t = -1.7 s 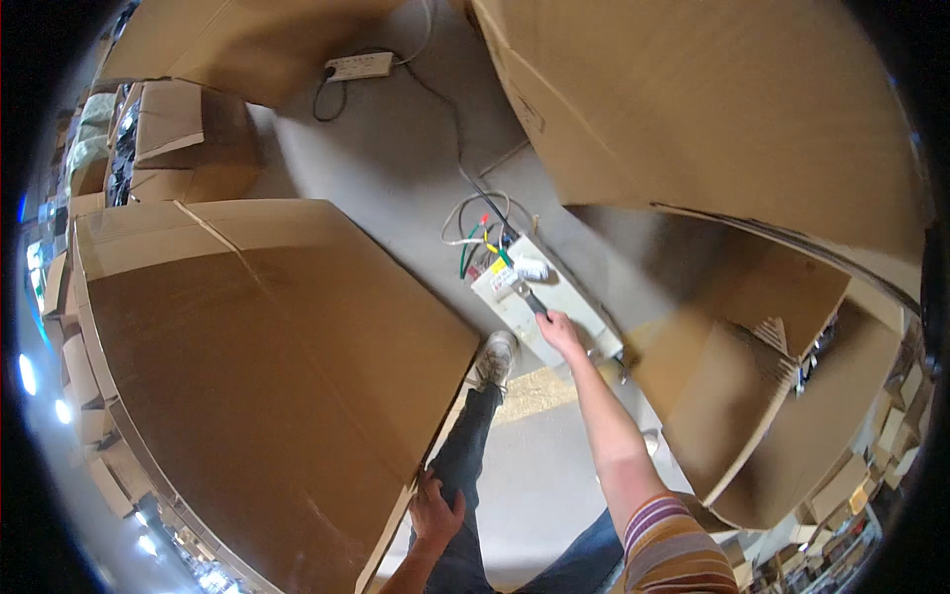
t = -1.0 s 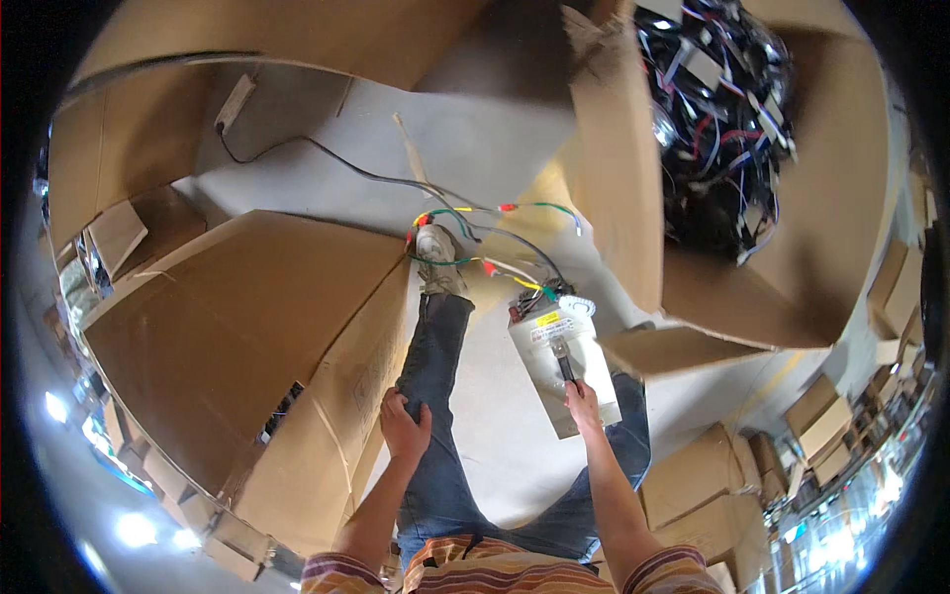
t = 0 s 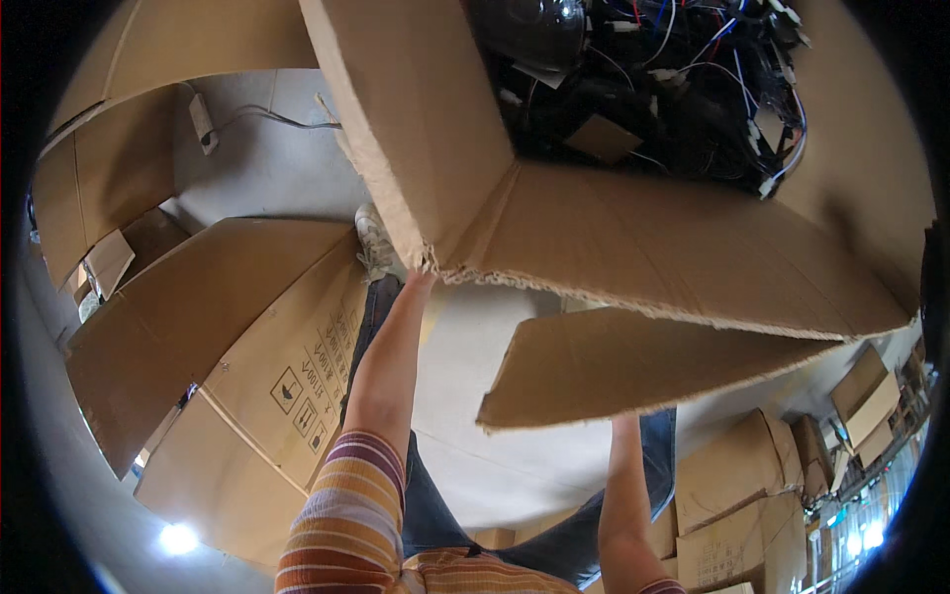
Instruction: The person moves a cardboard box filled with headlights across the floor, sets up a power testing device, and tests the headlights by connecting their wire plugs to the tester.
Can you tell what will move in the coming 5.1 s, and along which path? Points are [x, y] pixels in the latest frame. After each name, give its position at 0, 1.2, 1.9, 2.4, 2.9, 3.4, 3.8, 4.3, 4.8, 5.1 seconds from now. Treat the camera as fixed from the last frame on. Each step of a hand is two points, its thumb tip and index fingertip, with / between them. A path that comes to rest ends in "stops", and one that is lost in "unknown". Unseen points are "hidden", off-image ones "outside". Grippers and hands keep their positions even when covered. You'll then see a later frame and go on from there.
yellow-green test lead with white plug: hidden hidden [417, 360] [568, 414] [646, 467] [742, 593] [740, 564] [682, 584] [727, 581] [753, 579]
left hand: [429, 254]/[430, 245] [459, 269]/[457, 257] [385, 357]/[385, 324] [538, 425]/[555, 417] [576, 466]/[590, 454] unknown

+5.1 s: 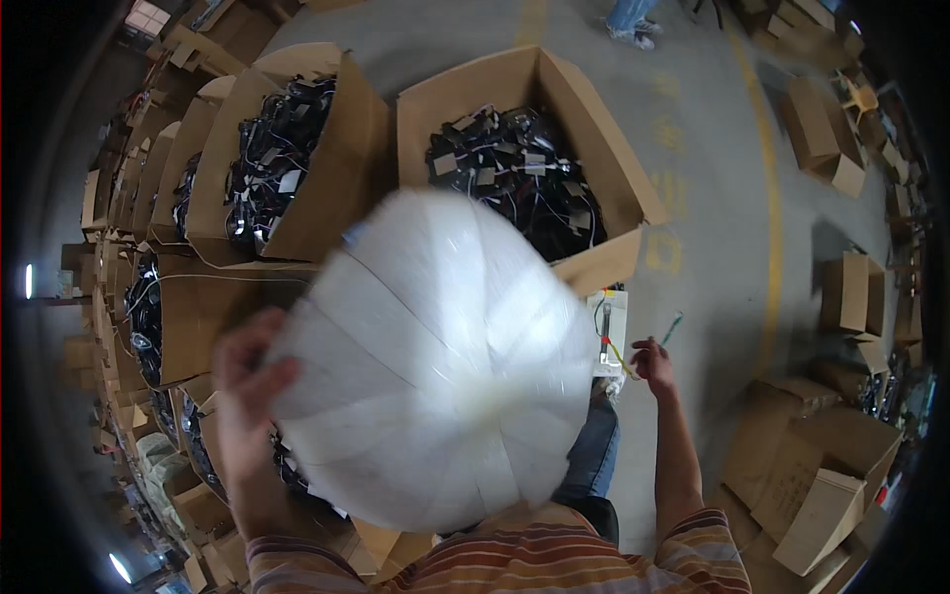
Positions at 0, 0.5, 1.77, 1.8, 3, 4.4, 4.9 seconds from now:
yellow-green test lead with white plug: [649, 356] [623, 403] [646, 392] [647, 391] [670, 208] [652, 242] [700, 203]
blue stool with white padded seat: [433, 356] [533, 416] [518, 415] [516, 414] [509, 379] stops
open cardboard box of headlights: [522, 171] [522, 171] [522, 171] [522, 171] [507, 149] [479, 217] [481, 202]
left hand: [286, 359]/[273, 337] [500, 439]/[482, 435] [485, 424]/[480, 410] [487, 425]/[482, 411] [433, 263]/[428, 274] [354, 176]/[348, 181] [353, 198]/[348, 199]
right hand: [652, 339]/[635, 347] [618, 395]/[598, 403] [653, 379]/[645, 386] [652, 384]/[645, 392] [666, 188]/[664, 191] [670, 213]/[659, 214] [700, 151]/[700, 142]

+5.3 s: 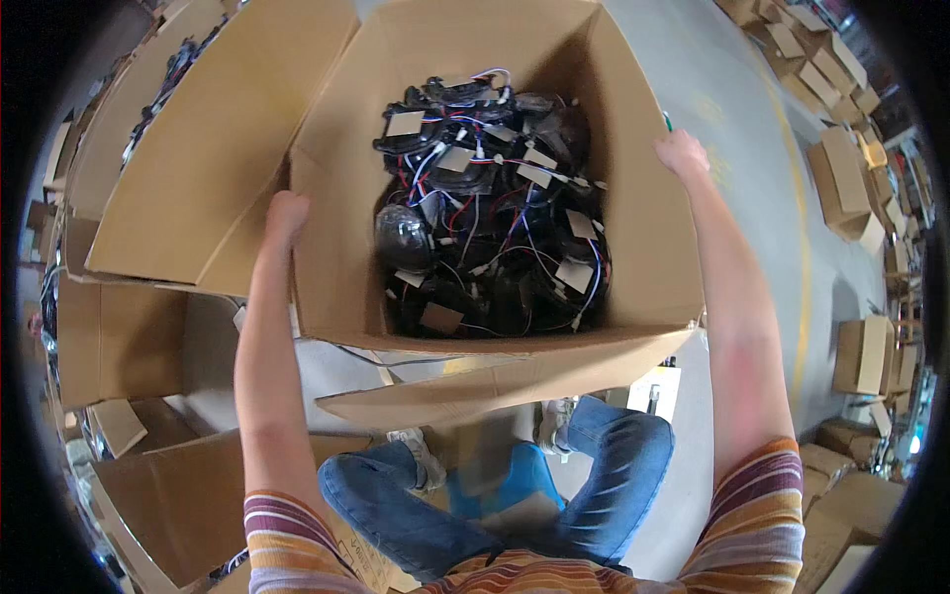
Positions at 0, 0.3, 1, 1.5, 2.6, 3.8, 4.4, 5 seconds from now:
yellow-green test lead with white plug: [671, 131] [680, 150] [670, 173] [599, 194] [656, 62] [788, 201] [629, 242] [569, 220]
open cardboard box of headlights: [490, 208] [494, 208] [499, 122] [476, 133] [483, 79] [475, 86] stops
black headlight with wires: hidden hidden [413, 179] [413, 179] [413, 179] [434, 160] [442, 187] [457, 216]
left hand: [307, 195]/[299, 206] [315, 206]/[304, 217] [326, 113]/[322, 116] [289, 86]/[280, 103] [327, 57]/[312, 70] [454, 182]/[451, 183] [478, 177]/[473, 180] [511, 183]/[507, 191]
right hand: [661, 145]/[670, 146] [665, 165]/[674, 176] [660, 177]/[663, 184] [592, 205]/[601, 208] [638, 56]/[649, 64] [827, 182]/[813, 174] [612, 284]/[596, 271] [568, 221]/[573, 235]

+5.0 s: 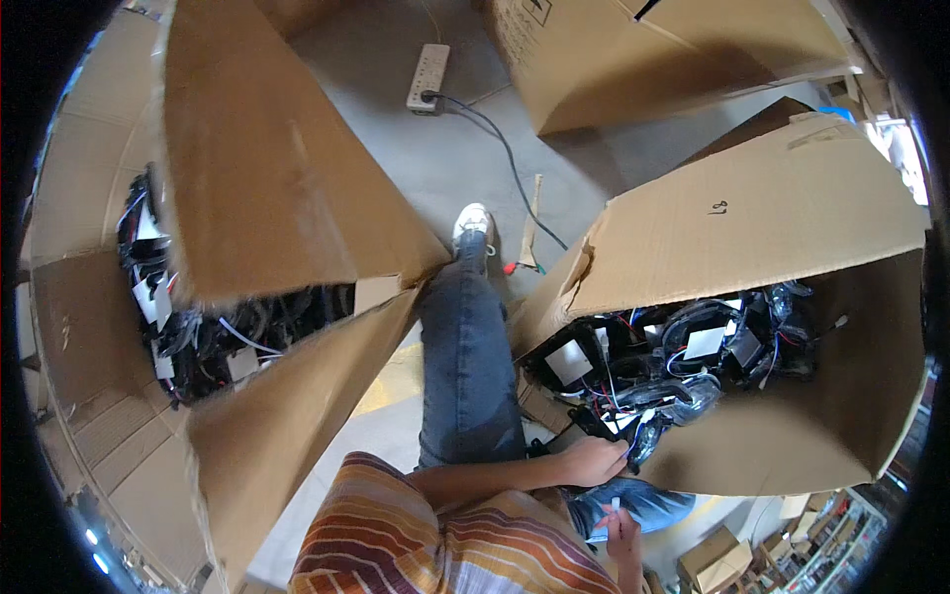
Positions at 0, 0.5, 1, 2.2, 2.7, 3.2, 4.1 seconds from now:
yellow-green test lead with white plug: [616, 508] [600, 527] [638, 562] [644, 546] [629, 535] [639, 566] [619, 563]
black headlight with wires: [572, 443] [591, 429] [658, 464] [644, 468] [639, 456] [624, 462] [623, 471]
left hand: [625, 460]/[617, 452] [611, 485]/[609, 479] [654, 508]/[656, 503] [629, 517]/[641, 512] [612, 514]/[642, 514] [608, 518]/[623, 506] [601, 535]/[612, 534]
right hand: [614, 515]/[606, 514] [600, 530]/[600, 527] [636, 564]/[640, 564] [644, 549]/[643, 549] [631, 538]/[622, 541] [636, 569]/[644, 565] [622, 567]/[620, 568]

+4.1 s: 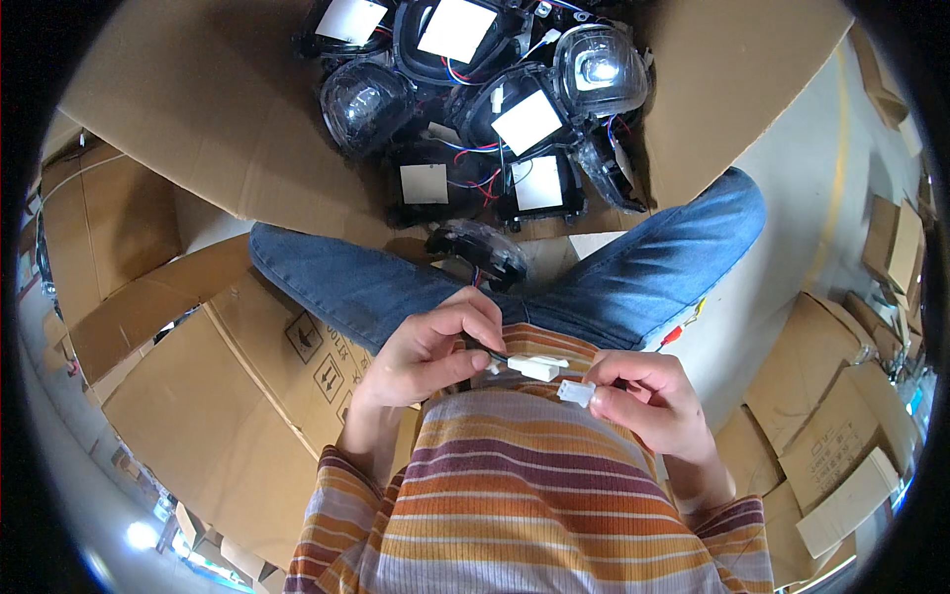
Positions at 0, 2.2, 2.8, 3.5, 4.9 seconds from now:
yellow-green test lead with white plug: [582, 394] [580, 355] [610, 359] [703, 414] [659, 393]
black headlight with wires: [425, 184] [425, 184] [461, 239] [468, 216] [494, 267]
left hand: [490, 366]/[503, 355] [433, 268]/[434, 233] [438, 227]/[444, 231] [509, 310]/[536, 271] [508, 407]/[532, 400]
right hand: [594, 400]/[593, 401] [594, 355]/[594, 347] [621, 362]/[624, 353] [711, 418]/[720, 399] [662, 395]/[668, 384]

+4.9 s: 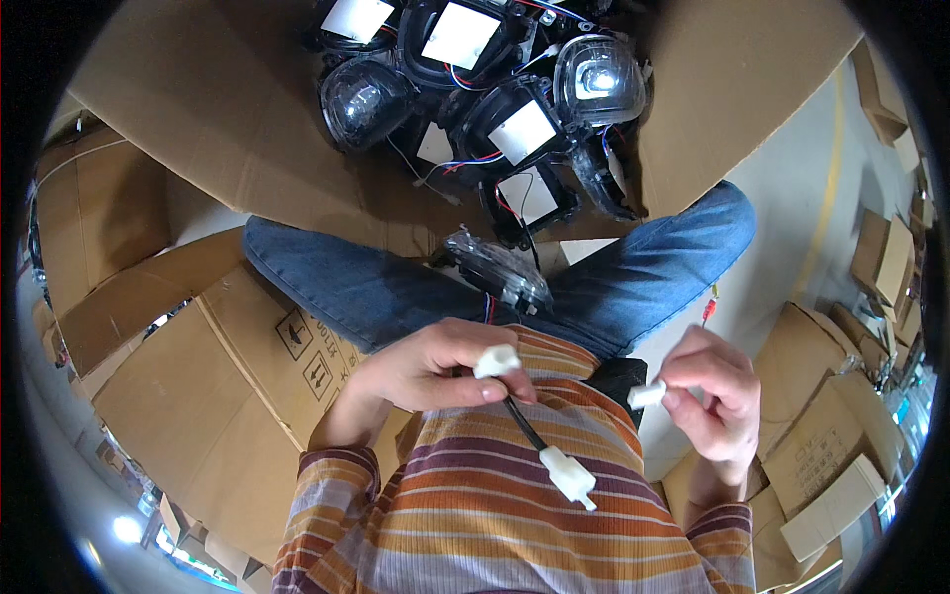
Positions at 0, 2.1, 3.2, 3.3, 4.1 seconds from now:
yellow-green test lead with white plug: [650, 395] [611, 381] [605, 364] [603, 365] [579, 362]
black headlight with wires: [517, 129] [517, 129] [439, 190] [439, 192] [449, 228]
right hand: [653, 397]/[660, 386] [624, 380]/[630, 374] [622, 365]/[626, 358] [620, 366]/[624, 358] [600, 363]/[608, 356]

